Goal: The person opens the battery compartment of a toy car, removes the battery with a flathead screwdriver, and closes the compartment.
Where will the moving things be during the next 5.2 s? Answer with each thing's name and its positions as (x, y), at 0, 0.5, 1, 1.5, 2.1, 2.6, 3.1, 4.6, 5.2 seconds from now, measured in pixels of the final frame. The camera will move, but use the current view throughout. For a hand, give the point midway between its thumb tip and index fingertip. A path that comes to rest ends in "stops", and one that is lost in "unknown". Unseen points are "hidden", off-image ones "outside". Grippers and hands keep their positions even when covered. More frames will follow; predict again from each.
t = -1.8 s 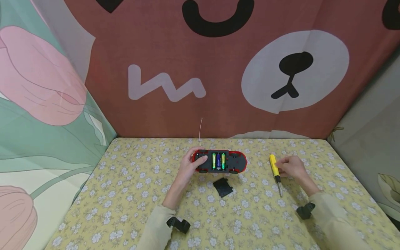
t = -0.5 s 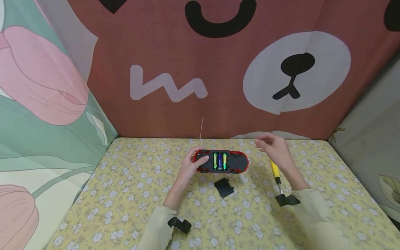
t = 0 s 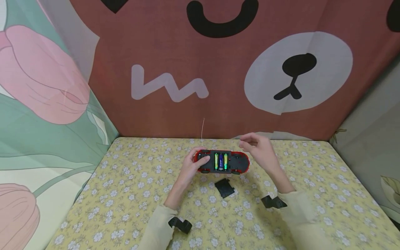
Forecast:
green and yellow battery: (216, 161) (216, 161) (216, 161) (216, 161) (216, 162) (217, 164) (218, 162) (221, 154) (234, 150)
right hand: (241, 142) (228, 148) (221, 156) (219, 159) (218, 158) (221, 158) (221, 157) (221, 150) (235, 142)

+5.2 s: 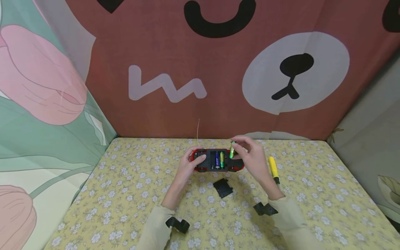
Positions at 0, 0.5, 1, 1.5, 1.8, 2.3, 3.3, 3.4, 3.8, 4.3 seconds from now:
green and yellow battery: (232, 151) (241, 151) (249, 150) (253, 152) (255, 154) (256, 157) (253, 171) stops
right hand: (233, 143) (242, 142) (251, 142) (254, 144) (257, 146) (258, 150) (254, 163) (254, 163) (254, 164) (253, 167)

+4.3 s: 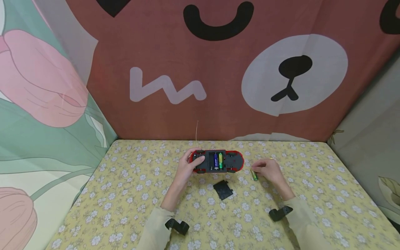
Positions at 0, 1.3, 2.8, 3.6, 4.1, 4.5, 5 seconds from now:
right hand: (253, 168) (249, 145) (217, 164) (215, 164) stops

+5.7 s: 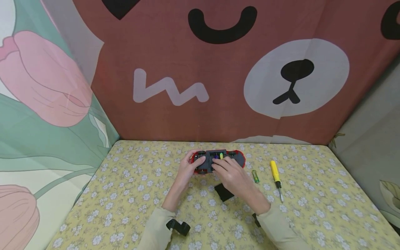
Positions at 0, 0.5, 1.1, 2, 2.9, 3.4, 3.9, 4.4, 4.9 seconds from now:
dark blue battery: (217, 158) (217, 158) (218, 159) (220, 161) (254, 147) (264, 147) (263, 152) (264, 158) (264, 164)
right hand: (213, 169) (214, 172) (214, 173) (219, 161) (256, 140) (265, 138) (265, 145) (265, 151) (264, 157)

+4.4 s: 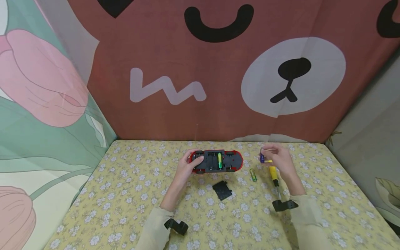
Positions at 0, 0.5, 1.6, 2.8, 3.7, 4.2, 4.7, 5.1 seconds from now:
dark blue battery: (262, 157) (261, 163) (258, 174) stops
right hand: (263, 149) (261, 156) (258, 167) (257, 167) (236, 149) (230, 153) (224, 157) (223, 158)

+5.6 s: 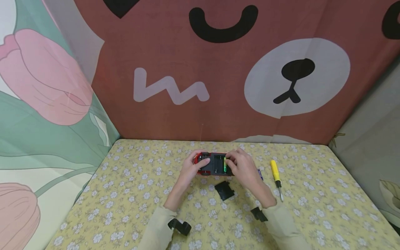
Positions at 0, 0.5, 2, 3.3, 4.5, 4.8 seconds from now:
green and yellow battery: (225, 165) (225, 165) (225, 163) (239, 152) (259, 153) (262, 155)
right hand: (227, 160) (229, 160) (225, 159) (242, 144) (262, 146) (265, 147)

